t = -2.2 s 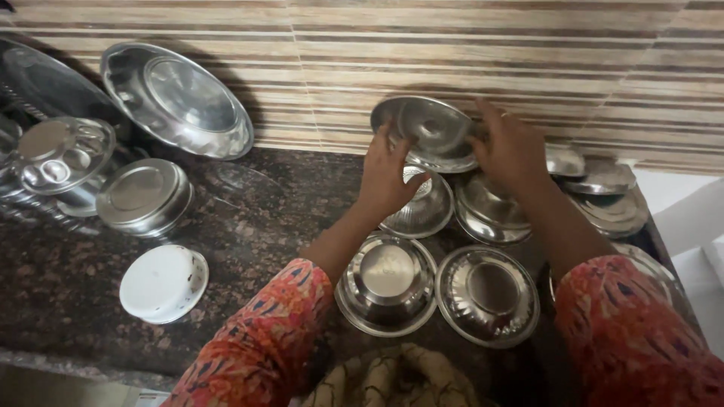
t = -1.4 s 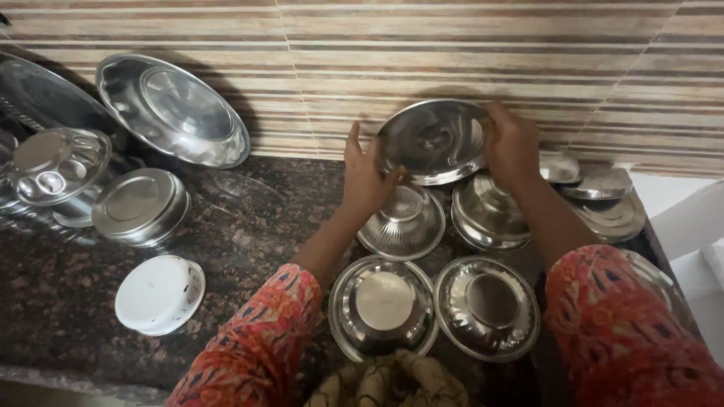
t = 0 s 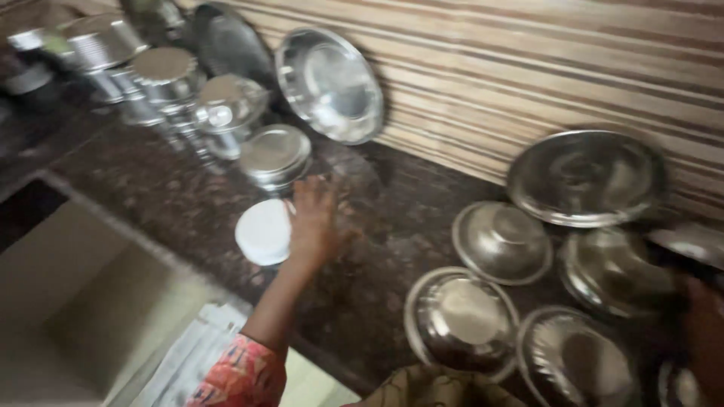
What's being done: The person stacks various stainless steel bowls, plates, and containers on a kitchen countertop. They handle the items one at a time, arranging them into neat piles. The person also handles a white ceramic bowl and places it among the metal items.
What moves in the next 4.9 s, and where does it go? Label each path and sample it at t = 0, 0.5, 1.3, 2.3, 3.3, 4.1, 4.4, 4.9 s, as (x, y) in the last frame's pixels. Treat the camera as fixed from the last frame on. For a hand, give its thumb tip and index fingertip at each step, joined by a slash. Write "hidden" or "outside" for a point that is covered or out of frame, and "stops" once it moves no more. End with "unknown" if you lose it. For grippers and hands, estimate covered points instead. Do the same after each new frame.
white ceramic bowl: (266, 232) (330, 217) (330, 233) outside outside outside outside outside
small round steel container: hidden hidden (371, 253) outside outside outside outside outside
small plain steel bowl: (690, 249) (690, 249) (690, 249) (690, 249) (690, 249) (690, 249) (690, 249) (672, 237)
left hand: (356, 234)/(333, 175) (349, 236)/(319, 195) (336, 239)/(316, 207) outside/(528, 374) outside/(548, 392) outside/(548, 392) outside/(545, 395) outside/(525, 367)
right hand: (629, 271)/(667, 261) (670, 338)/(682, 331) (366, 296)/(382, 234) outside outside outside outside (690, 260)/(670, 258)

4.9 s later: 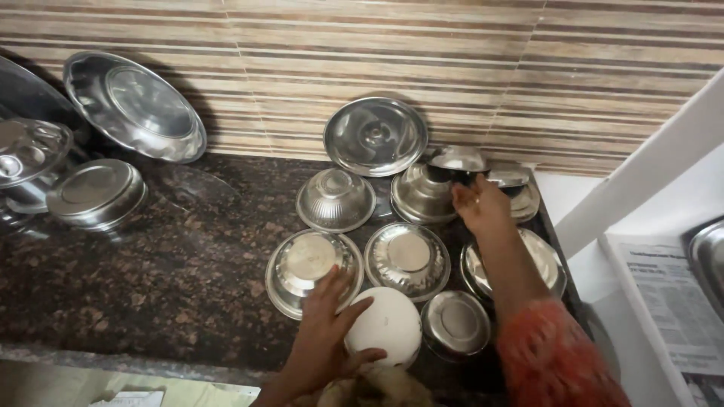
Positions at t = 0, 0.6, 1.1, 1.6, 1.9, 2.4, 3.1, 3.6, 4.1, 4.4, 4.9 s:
white ceramic bowl: (382, 326) (362, 349) stops
small plain steel bowl: (457, 163) (394, 186) (318, 198) (323, 190) (304, 182) (263, 194) stops
small fluted steel bowl: (507, 177) (507, 177) (507, 177) (507, 177) (507, 177) (523, 183) (528, 161) (279, 239) (271, 236) (271, 195) (304, 167)
left hand: (383, 356)/(370, 301) (310, 296)/(282, 260) (239, 270)/(237, 246) (197, 290)/(208, 264) (211, 280)/(224, 256) (236, 254)/(245, 236) (211, 250)/(217, 231) (236, 233)/(254, 228) (250, 233)/(265, 225) (254, 185)/(268, 178) (254, 153)/(282, 152)
right hand: (481, 176)/(471, 180) (439, 199)/(432, 196) (353, 197)/(345, 203) (338, 189)/(353, 191) (329, 183)/(347, 182) (551, 195)/(546, 194) (562, 205)/(557, 194) (323, 226)/(320, 230) (314, 229)/(323, 234) (311, 187)/(323, 189) (355, 173)/(351, 172)

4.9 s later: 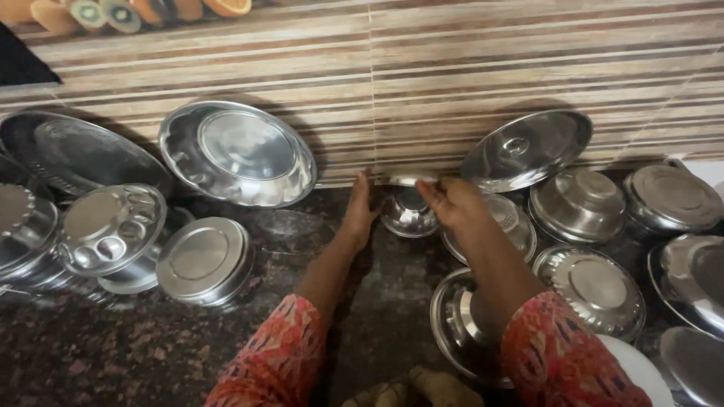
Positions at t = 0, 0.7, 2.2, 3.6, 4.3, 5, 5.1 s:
small fluted steel bowl: (407, 181) (411, 182) (426, 210) (417, 206) stops
flat round steel tin: (205, 261) (205, 261) (205, 261) (379, 306) (411, 297) (396, 299) (396, 299)
large deep steel plate: (238, 154) (238, 154) (238, 154) (238, 154) (238, 154) (300, 144) (382, 180)
left hand: (358, 174)/(371, 168) (380, 184)/(384, 178) (408, 273)/(399, 244) (358, 306)/(341, 271) (354, 271)/(333, 242) (237, 123)/(269, 101) (309, 152)/(329, 129)
right hand: (444, 178)/(435, 177) (443, 151)/(434, 150) (450, 212)/(449, 212) (398, 289)/(406, 269) (428, 268)/(441, 242) (453, 268)/(490, 199) (464, 258)/(514, 171)

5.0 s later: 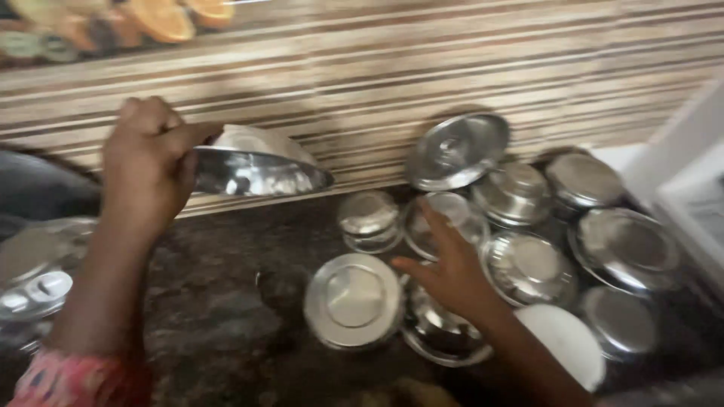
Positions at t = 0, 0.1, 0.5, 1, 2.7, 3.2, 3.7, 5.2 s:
large deep steel plate: (249, 162) (318, 187) (608, 120) (584, 124) hidden (496, 178) stops
dimpled steel bowl: (40, 266) (40, 266) hidden hidden (54, 245) (97, 307) (239, 267) (182, 304)
rimmed steel pot: (117, 284) (117, 284) (117, 284) (117, 284) (117, 284) (117, 284) (117, 284) (136, 282)
left hand: (190, 146)/(218, 125) (256, 167)/(271, 146) (349, 275)/(341, 228) (230, 339)/(227, 312) (47, 242)/(41, 255) (103, 310)/(77, 282) (260, 238)/(239, 231) (101, 286)/(82, 284)
right hand: (396, 265)/(423, 202) (401, 253)/(435, 176) (711, 116)/(674, 96) (621, 88)/(586, 80) unknown

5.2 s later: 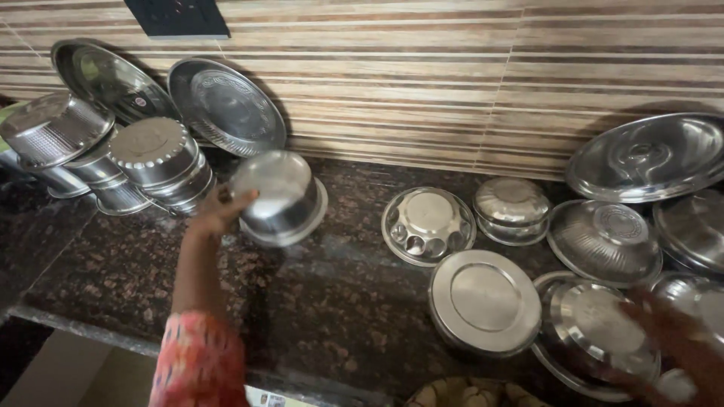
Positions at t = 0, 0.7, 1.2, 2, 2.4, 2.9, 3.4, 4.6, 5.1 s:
rimmed steel pot: (279, 198) (313, 263) (342, 300) (345, 215) (360, 237) (403, 248) stops
patterned steel plate: (226, 107) (226, 107) (226, 107) (226, 107) (226, 107) (226, 107) (247, 125) (527, 128) (540, 121)
left hand: (255, 194)/(237, 188) (279, 269)/(275, 245) (293, 295)/(295, 268) (308, 194)/(308, 192) (333, 235)/(326, 226) (301, 166)/(281, 158) (244, 86)/(245, 87) (518, 70)/(517, 55) (524, 94)/(552, 47)
right hand: outside/(624, 330) (341, 293)/(365, 248) (372, 406)/(406, 318) (355, 254)/(385, 198) (379, 283)/(402, 225) (460, 269)/(481, 228) (553, 292)/(565, 260) (571, 344)/(569, 312) (577, 350)/(576, 312)

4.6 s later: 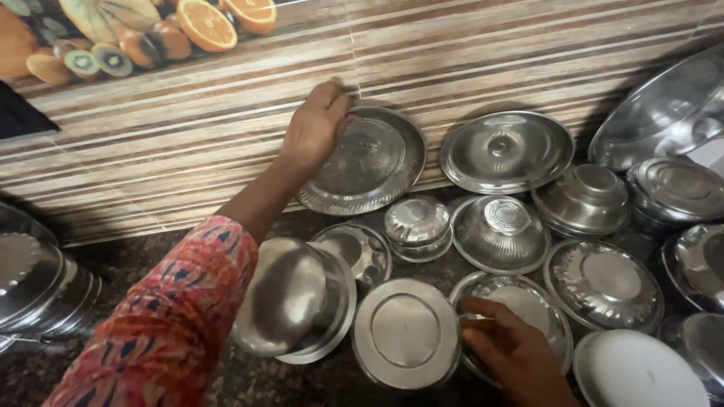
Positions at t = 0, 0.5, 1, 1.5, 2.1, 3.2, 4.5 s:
rimmed steel pot: (294, 298) (294, 298) (294, 298) (294, 298) (294, 298) (294, 298) (228, 267)
patterned steel plate: (362, 161) (376, 151) (383, 160) stops
steel container with scalloped edge: (23, 271) (23, 271) (23, 271) (33, 273) (102, 293) (326, 396) outside
left hand: (354, 112)/(350, 100) (369, 130)/(372, 90) (262, 153)/(246, 103) (42, 263)/outside (114, 292)/(67, 262) (291, 389)/(294, 397) (198, 271)/(203, 258)
right hand: (472, 337)/(467, 307) (476, 341)/(470, 305) (484, 342)/(480, 308) (502, 356)/(498, 325) (463, 346)/(459, 318) (352, 384)/(361, 396) (266, 229)/(279, 228)

